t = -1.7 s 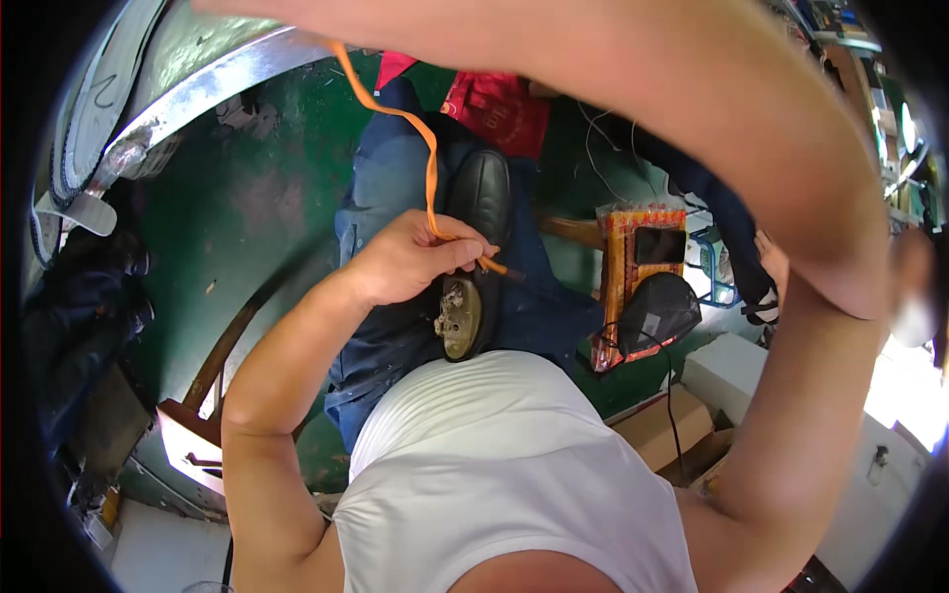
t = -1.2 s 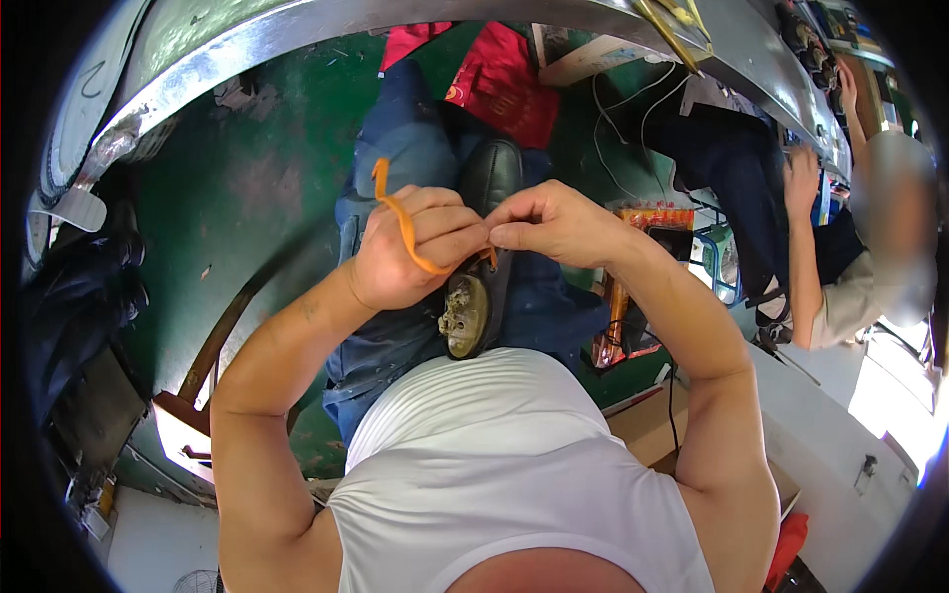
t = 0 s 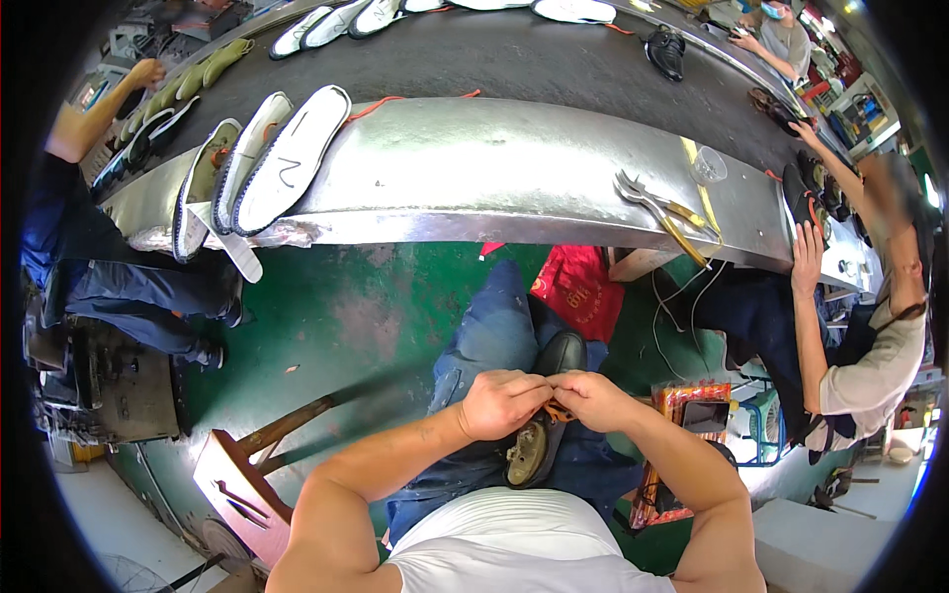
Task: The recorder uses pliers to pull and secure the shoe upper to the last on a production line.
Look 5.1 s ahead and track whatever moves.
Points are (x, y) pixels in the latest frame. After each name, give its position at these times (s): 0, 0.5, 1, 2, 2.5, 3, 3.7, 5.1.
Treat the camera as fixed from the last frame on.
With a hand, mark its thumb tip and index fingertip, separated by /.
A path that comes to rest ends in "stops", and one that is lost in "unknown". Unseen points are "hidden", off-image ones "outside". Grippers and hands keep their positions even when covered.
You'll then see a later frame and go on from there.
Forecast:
black shoe with light orange laces: (546, 411) (543, 411) (596, 414) (649, 92) hidden hidden hidden hidden
black shoe with red-orange laces and white insole: (294, 157) (294, 157) (294, 157) (525, 387) (529, 409) (538, 437) (514, 426) (545, 416)
metal lasting pliers with yellowish handles: (661, 213) (661, 213) (661, 213) (664, 227) (596, 409) (572, 439) (551, 411) (569, 444)
left hand: (538, 400)/(550, 393) (521, 420)/(516, 413) (405, 226)/(366, 187) (515, 424)/(471, 357) (564, 346)/(556, 330) (532, 400)/(532, 348) (508, 372)/(511, 342) (511, 456)/(505, 401)
right hand: (558, 384)/(545, 386) (566, 427)/(576, 405) (645, 455)/(629, 397) (675, 275)/(682, 229) (595, 446)/(589, 434) (587, 481)/(562, 466) (572, 453)/(575, 430) (602, 461)/(594, 428)

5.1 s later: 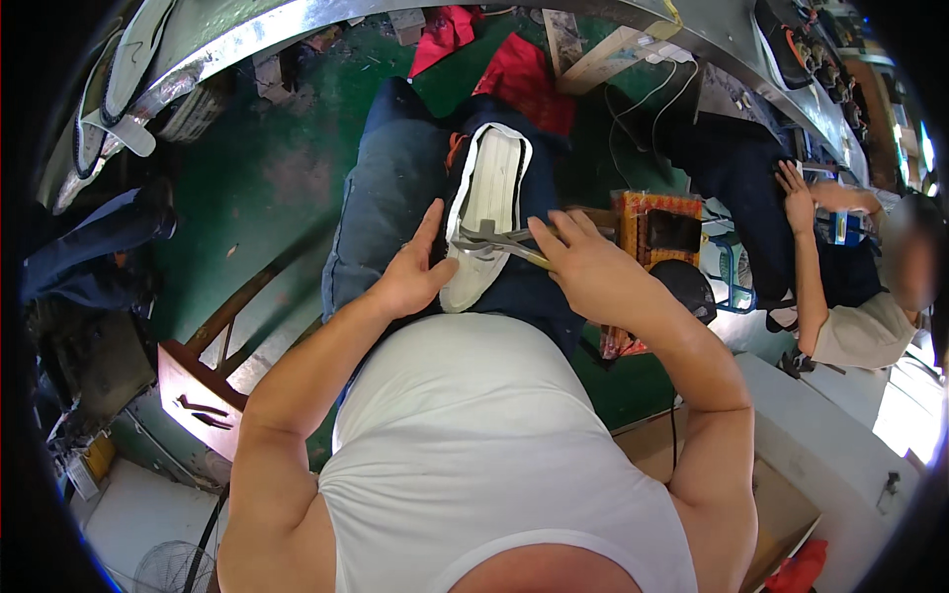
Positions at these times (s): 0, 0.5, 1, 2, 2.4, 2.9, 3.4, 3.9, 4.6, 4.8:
metal lasting pliers with yellowish handles: (515, 246) (497, 265) (509, 199) (513, 190) (520, 214) (557, 217) (508, 234) (492, 239) (503, 225) (531, 190)
left hand: (449, 268)/(436, 205) (427, 197)/(430, 193) (453, 214)/(447, 174) (472, 236)/(474, 190) (462, 277)/(429, 194) (495, 182)/(469, 138) (450, 217)/(447, 214) (453, 194)/(448, 170) (454, 209)/(457, 162) (456, 206)/(460, 162)
right hand: (557, 263)/(541, 219) (512, 298)/(510, 262) (543, 227)/(534, 193) (522, 190)/(531, 194) (526, 247)/(537, 263) (556, 254)/(549, 245) (536, 249)/(533, 224) (497, 267)/(509, 264) (512, 244)/(496, 253) (533, 207)/(523, 221)

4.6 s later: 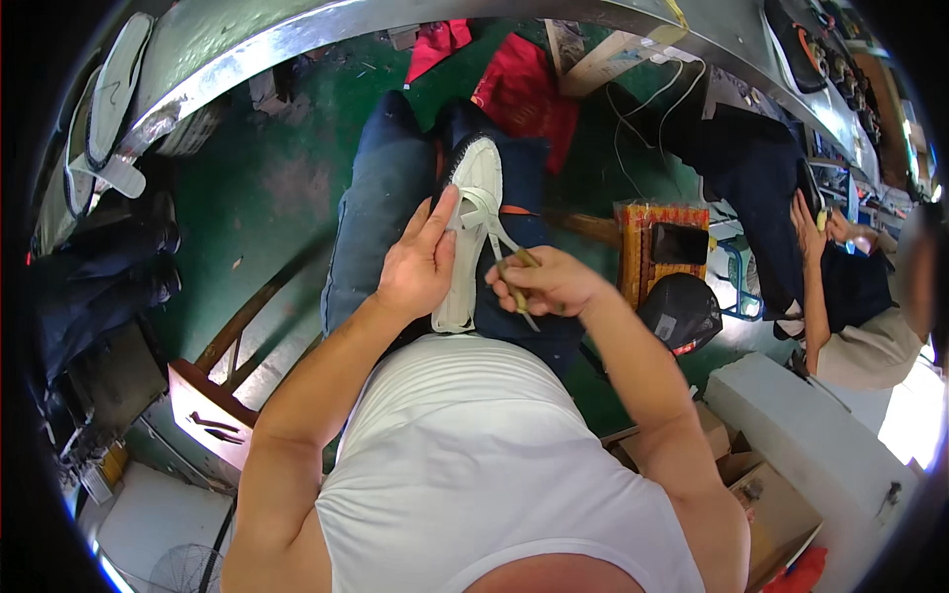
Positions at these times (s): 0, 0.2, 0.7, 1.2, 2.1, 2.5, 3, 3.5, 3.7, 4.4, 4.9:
black shoe with red-orange laces and white insole: (469, 234) (468, 235) (470, 236) (468, 238) (472, 238) (453, 224) (452, 234) (444, 216) (449, 222) (457, 217) (457, 217)
metal lasting pliers with yellowish handles: (501, 245) (529, 208) (480, 185) (490, 292) (508, 265) outside (592, 4) stops
left hand: (448, 235)/(449, 187) (449, 232)/(453, 186) (457, 239)/(422, 192) (468, 236)/(449, 192) (463, 262)/(432, 200) (410, 174)/(453, 180) (418, 211)/(407, 251) (436, 230)/(457, 210) (440, 218)/(452, 205) (442, 206)/(442, 188) (467, 216)/(467, 206)
right hand: (507, 273)/(491, 279) (528, 235)/(519, 246) (494, 218)/(522, 227) (508, 318)/(524, 293) (521, 286)/(538, 283) outside (498, 204)/(491, 224) (408, 221)/(409, 209) (403, 214)/(387, 187) (467, 207)/(456, 219) (467, 186)/(490, 183)

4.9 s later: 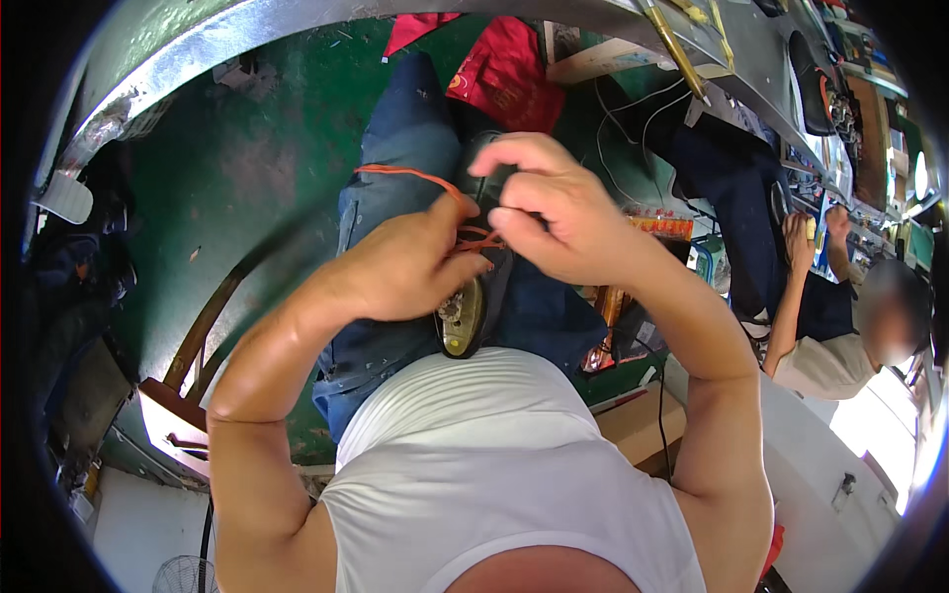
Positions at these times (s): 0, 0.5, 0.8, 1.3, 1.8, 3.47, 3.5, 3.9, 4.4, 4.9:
black shoe with red-orange laces and white insole: (476, 252) (477, 244) (476, 245) (472, 246) (475, 253) outside stops
metal lasting pliers with yellowish handles: (667, 39) (667, 39) (667, 39) (667, 39) (667, 39) (667, 39) (667, 39) (625, 40) (558, 178) (534, 214)
left hand: (482, 246)/(476, 228) (454, 244)/(464, 243) (448, 237)/(461, 230) (449, 233)/(437, 234) (449, 237)/(438, 241) unknown
right hand: (495, 223)/(518, 219) (499, 299)/(516, 285) (480, 206)/(462, 201) (472, 209)/(462, 198) (465, 245)/(464, 243) outside outside (643, 107)/(662, 37) (562, 243)/(553, 212) (513, 262)/(521, 243)

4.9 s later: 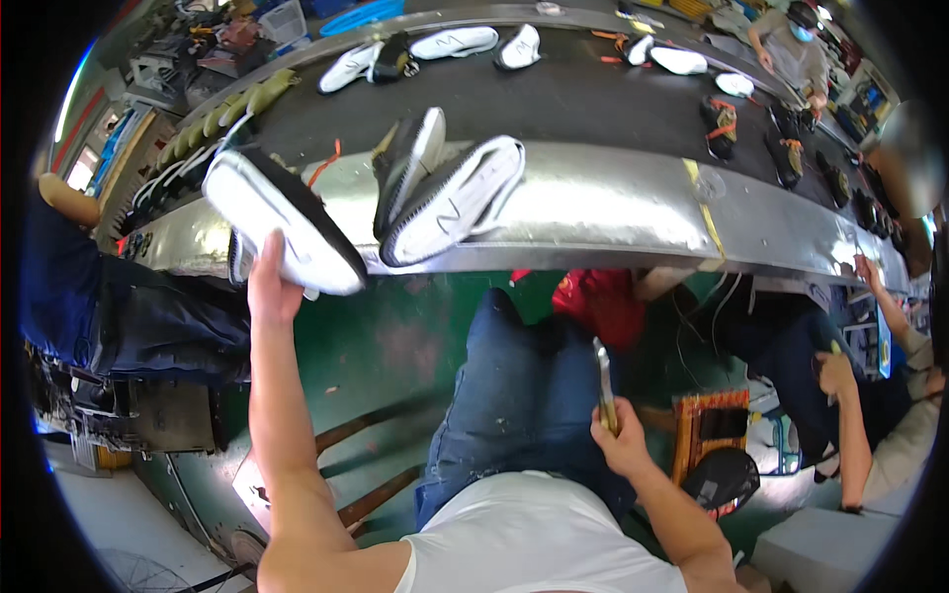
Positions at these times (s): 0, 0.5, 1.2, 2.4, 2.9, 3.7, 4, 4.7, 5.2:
black shoe with red-orange laces and white insole: (285, 219) (549, 408) (551, 418) (522, 424) (517, 422) (554, 415) (564, 416) (563, 402) (567, 409)
metal lasting pliers with yellowish handles: (607, 390) (621, 401) (584, 431) (567, 416) (551, 416) (598, 406) (599, 442) (571, 433) (598, 403)
left hand: (268, 231)/(283, 217) (550, 416)/(532, 382) (553, 393)/(550, 343) (518, 386)/(520, 353) (511, 378)/(513, 347) (511, 442)/(539, 392) (540, 455)/(533, 407) (529, 385)/(528, 383) (556, 417)/(563, 384)
right hand: (592, 423)/(599, 411) (608, 437)/(611, 426) (590, 465)/(571, 453) (566, 443)/(559, 446) (562, 442)/(569, 427) (575, 427)/(586, 418) (612, 465)/(610, 436) (584, 459)/(588, 442) (604, 435)/(610, 433)

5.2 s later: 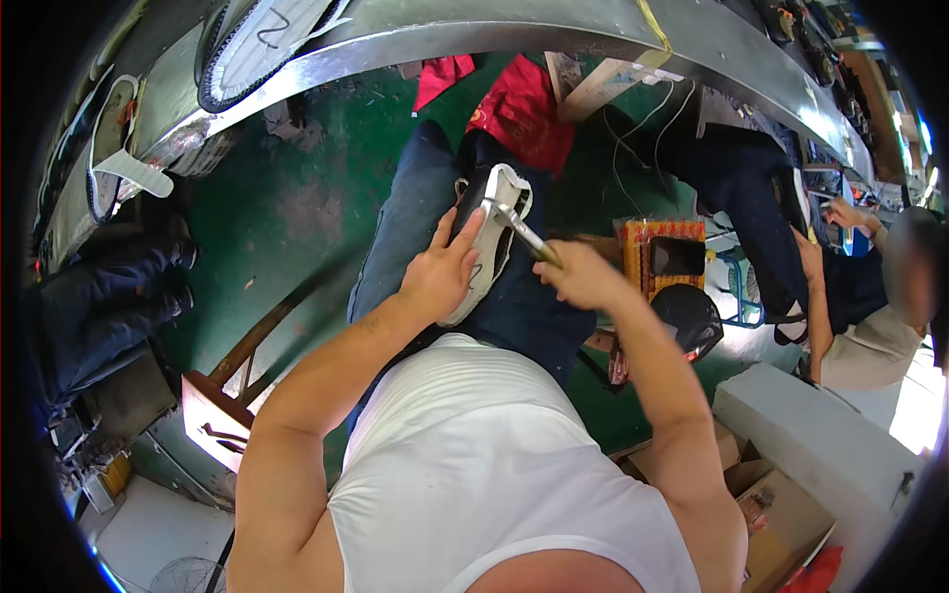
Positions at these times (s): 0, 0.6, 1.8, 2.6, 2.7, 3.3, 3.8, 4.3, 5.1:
black shoe with red-orange laces and white insole: (483, 242) (477, 231) (491, 256) (486, 253) (485, 254) (493, 253) (486, 255) (480, 252) (462, 245)
metal lasting pliers with yellowish handles: (523, 233) (512, 236) (520, 258) (520, 262) (520, 256) (529, 252) (504, 201) (528, 244) (508, 220)
left hand: (472, 253)/(475, 210) (467, 298)/(432, 225) (454, 253)/(458, 254) (477, 257)/(449, 214) (476, 257)/(450, 212) (477, 255)/(485, 211) (478, 265)/(479, 218) (461, 298)/(444, 231) (490, 281)/(428, 201)
right hand: (535, 272)/(543, 269) (523, 266)/(536, 270) (543, 299)/(559, 295) (534, 291)/(526, 282) (541, 274)/(541, 264) (533, 275)/(546, 284) (511, 218)/(532, 230) (529, 273)/(536, 275) (513, 246)/(528, 255)

